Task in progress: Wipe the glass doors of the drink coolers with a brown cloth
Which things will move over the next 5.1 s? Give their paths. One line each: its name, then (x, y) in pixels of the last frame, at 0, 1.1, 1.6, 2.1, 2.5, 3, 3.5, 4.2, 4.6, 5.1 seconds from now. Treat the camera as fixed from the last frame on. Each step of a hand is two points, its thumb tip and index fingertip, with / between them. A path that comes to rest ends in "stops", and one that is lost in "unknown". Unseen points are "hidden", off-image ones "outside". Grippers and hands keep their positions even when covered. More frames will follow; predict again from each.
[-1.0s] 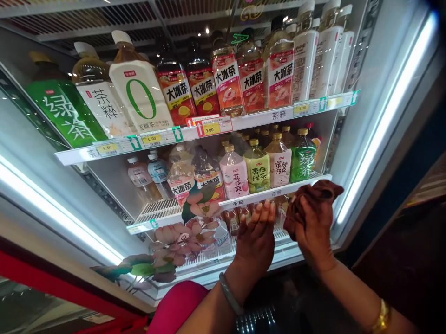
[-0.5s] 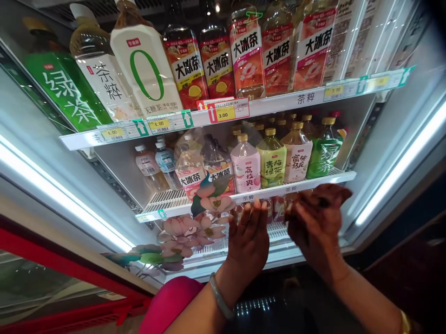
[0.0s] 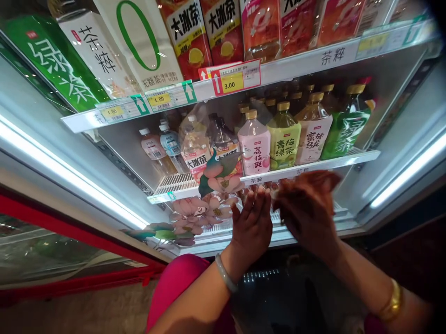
brown cloth: (308, 193) (294, 200) (297, 191) (301, 180) (271, 184) (250, 148) (170, 127) outside (41, 28) outside
left hand: (263, 215)/(269, 196) (258, 218)/(264, 205) (263, 196)/(266, 194) (244, 193)/(243, 182) (231, 193)/(227, 170) (185, 156)/(157, 110) (127, 144)/(54, 82) (44, 120)/outside unknown
right hand: (285, 207)/(279, 194) (294, 210)/(278, 205) unknown

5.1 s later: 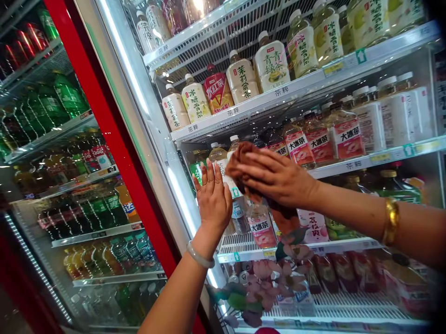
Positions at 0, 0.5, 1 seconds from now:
brown cloth: (261, 181) (280, 159) (299, 152)
left hand: (225, 184)/(218, 162) (236, 173)/(227, 150) (265, 165)/(265, 136)
right hand: (255, 187)/(238, 184) (269, 167)/(257, 161) (293, 157)/(276, 153)

